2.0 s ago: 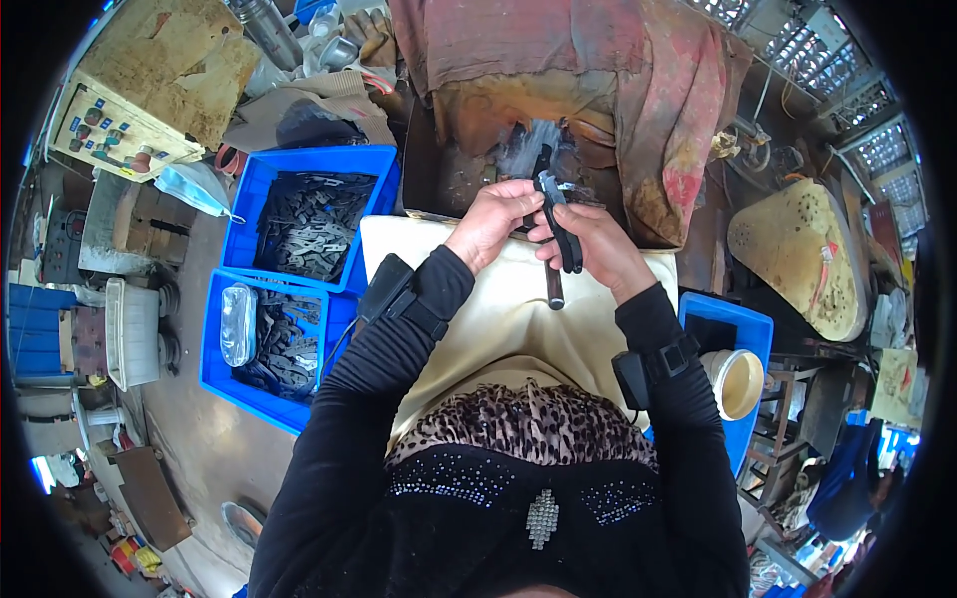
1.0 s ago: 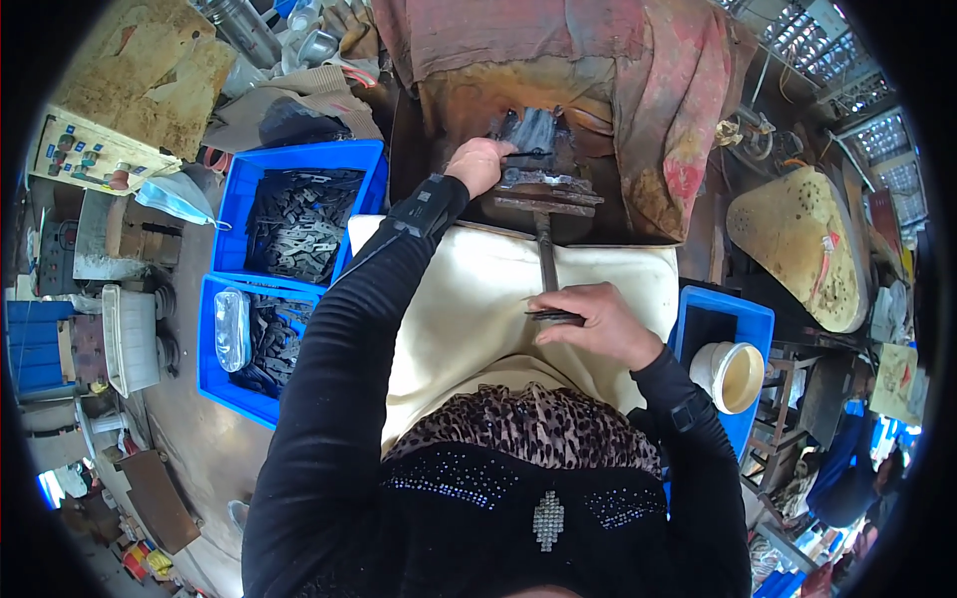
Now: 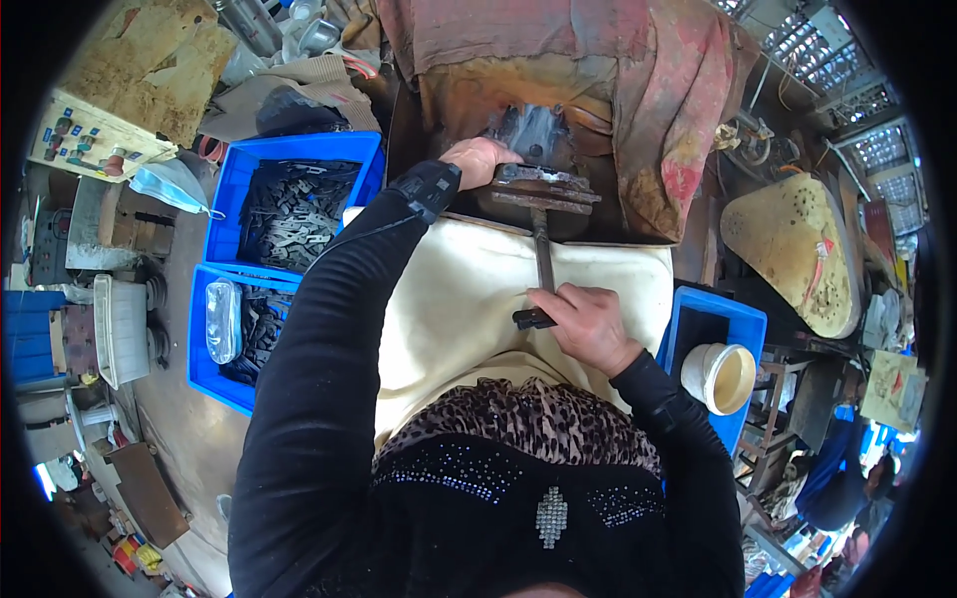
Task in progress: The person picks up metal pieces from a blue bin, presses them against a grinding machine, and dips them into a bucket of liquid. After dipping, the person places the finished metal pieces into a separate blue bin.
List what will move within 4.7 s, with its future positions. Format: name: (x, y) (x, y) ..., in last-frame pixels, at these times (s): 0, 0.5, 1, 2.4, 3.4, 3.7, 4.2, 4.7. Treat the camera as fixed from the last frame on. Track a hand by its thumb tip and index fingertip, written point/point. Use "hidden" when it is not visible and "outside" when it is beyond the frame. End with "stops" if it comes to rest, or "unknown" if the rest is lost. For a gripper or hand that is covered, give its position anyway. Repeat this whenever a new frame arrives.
hinged metal grinding jig with lever handle: (538, 212) (539, 185) (538, 126) (547, 122) stops
stack of dark flat metal pieces: (538, 318) (558, 257) (573, 10) (611, 173) (612, 173) (611, 172) (613, 174) (599, 179)
left hand: (499, 170)/(519, 164) (464, 162)/(479, 140) (459, 170)/(459, 161) (370, 213)/(379, 195) (309, 344)/(295, 331) (281, 338)/(279, 334) (304, 326)/(300, 315) (274, 327)/(274, 326)
right hand: (550, 317)/(536, 298) (568, 258)/(555, 233) (559, 25)/(563, 24) (607, 183)/(614, 181) (608, 184)/(615, 178) (609, 184)/(615, 178) (609, 185)/(614, 179) (598, 193)/(603, 188)

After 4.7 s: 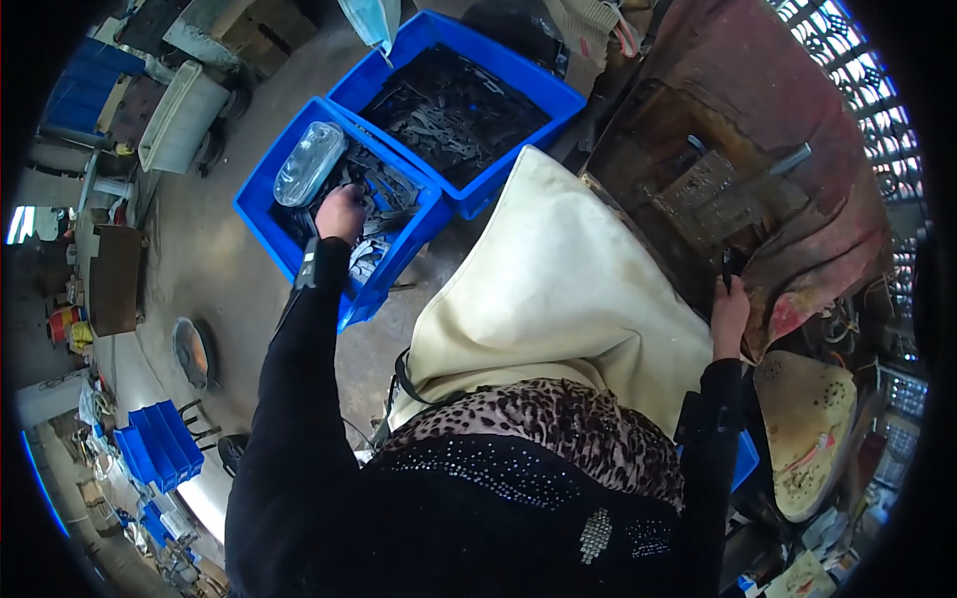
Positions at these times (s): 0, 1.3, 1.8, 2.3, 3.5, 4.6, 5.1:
stack of dark flat metal pieces: (728, 269) (726, 267) (724, 270) (745, 260) (799, 128) stops
dark flat metal blank: (359, 194) (703, 185) (667, 195) stops
left hand: (360, 203)/(360, 201) (656, 193)/(690, 194) (643, 204)/(649, 204) stops
right hand: (721, 279)/(725, 277) (719, 278)/(723, 283) (718, 278)/(723, 285) (737, 266)/(740, 271) (789, 128)/(794, 140) stops

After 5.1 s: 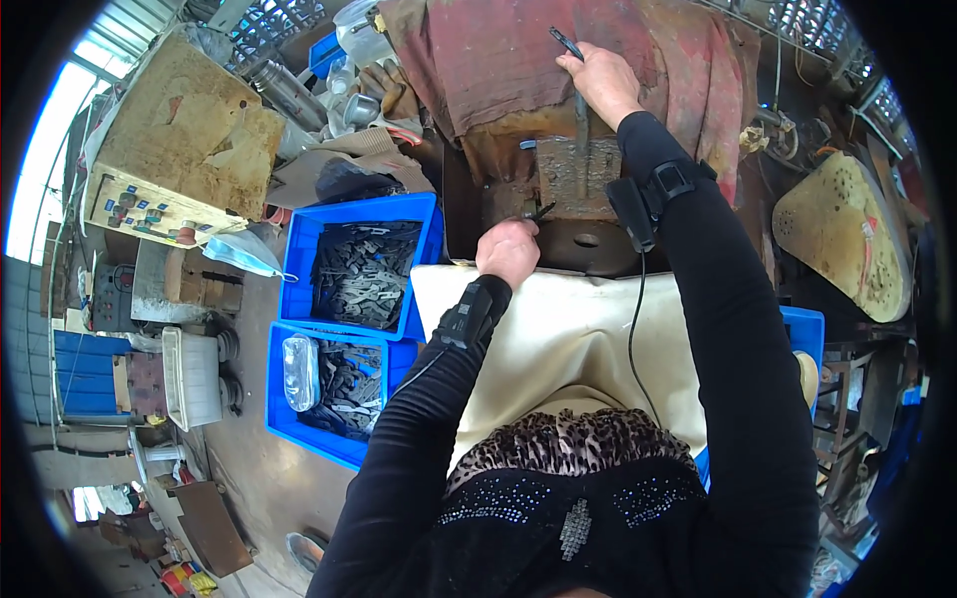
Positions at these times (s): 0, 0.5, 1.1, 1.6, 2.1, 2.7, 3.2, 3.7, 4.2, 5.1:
hinged metal grinding jig with lever handle: (582, 164) (581, 172) (581, 185) (595, 244) (592, 249) (592, 249) (592, 249) (594, 246) (589, 240) (594, 157)
stack of dark flat metal pieces: (568, 45) (583, 77) (602, 131) (591, 339) (648, 231) (620, 210) (616, 316) (603, 343) (623, 286) (613, 36)
dark flat metal blank: (540, 212) (525, 198) (507, 179) (530, 195) (549, 191) (568, 216) (555, 192) (569, 208) hidden hidden

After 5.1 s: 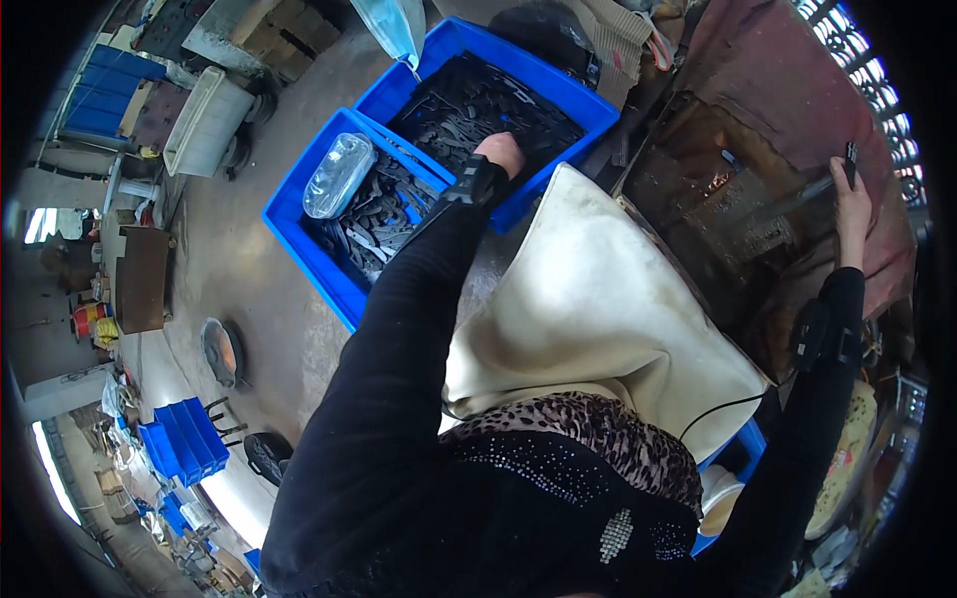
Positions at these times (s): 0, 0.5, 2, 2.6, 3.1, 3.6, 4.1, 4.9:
stack of dark flat metal pieces: (849, 169) (837, 249) (782, 308) (819, 335) (819, 346) (794, 306) (761, 298) (773, 276)
dark flat metal blank: hidden hidden (713, 207) (710, 210) (712, 209) (710, 210) (708, 211) (676, 176)
left hand: (518, 152)/(514, 148) (499, 158)/(490, 161) (684, 210)/(692, 206) stops
right hand: (834, 164)/(833, 163) (823, 244)/(824, 232) (780, 306)/(764, 309) (817, 335)/(798, 336) (833, 354)/(810, 340) (784, 301)/(779, 310) (745, 302)/(746, 310) (757, 274)/(746, 287)

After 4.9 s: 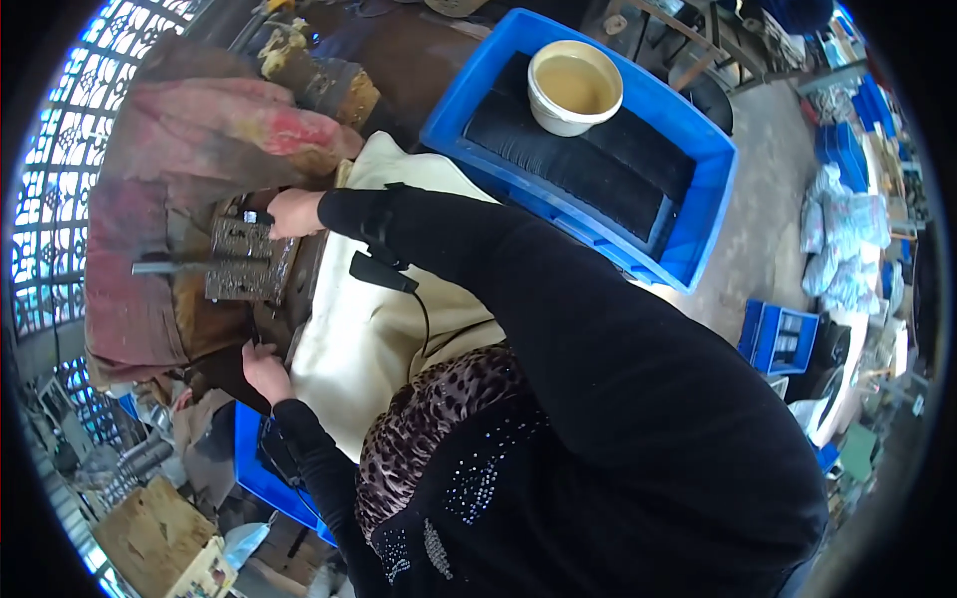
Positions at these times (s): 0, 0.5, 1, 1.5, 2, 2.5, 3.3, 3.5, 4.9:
stack of dark flat metal pieces: (262, 218) (252, 232) (228, 315) (384, 103) (590, 98) (624, 108) (646, 207) (659, 205) hidden
dark flat metal blank: (254, 330) (248, 333) (203, 279) hidden hidden hidden hidden hidden (221, 321)
left hand: (263, 353)/(256, 337) (252, 355)/(245, 336) (218, 328)/(224, 295) (239, 306)/(244, 293) (261, 325)/(262, 326) (258, 329)/(259, 329) (257, 336)/(260, 335) (256, 331)/(259, 331) (272, 326)/(232, 326)
right hand: (268, 242)/(289, 237) (261, 253)/(282, 252) (245, 340)/(245, 331) (424, 110)/(419, 105) (593, 90)/(600, 90) (633, 130)/(641, 137) (651, 213)/(659, 216) (655, 209)/(660, 211) (138, 287)/(140, 246)

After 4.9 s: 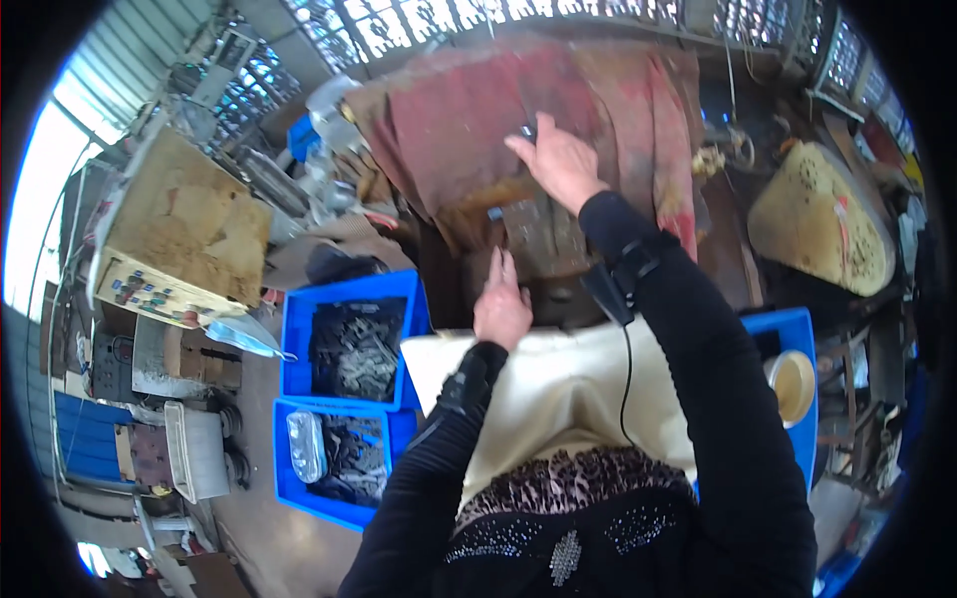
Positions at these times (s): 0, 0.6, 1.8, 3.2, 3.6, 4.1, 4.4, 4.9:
hinged metal grinding jig with lever handle: (547, 224) (535, 232) (534, 232) (561, 305) stops
dark flat metal blank: hidden hidden hidden hidden hidden (566, 279) (580, 240) (580, 374)
dark flat metal blank: (499, 239) (502, 247) (509, 261) (504, 264) (507, 261) (528, 261) (544, 254) (528, 257)
left hand: (521, 293)/(501, 253) (522, 296)/(506, 266) (515, 295)/(518, 279) (492, 279)/(496, 269) (501, 283)/(501, 285) (501, 284)/(499, 287) (539, 286)/(543, 276) (504, 272)/(521, 253)
right hand: (515, 144)/(544, 130) (510, 137)/(526, 142) (511, 135)/(526, 140) (570, 393)/(571, 371) (569, 385)/(568, 371) (572, 288)/(572, 298) (559, 245)/(556, 249) (574, 397)/(565, 380)

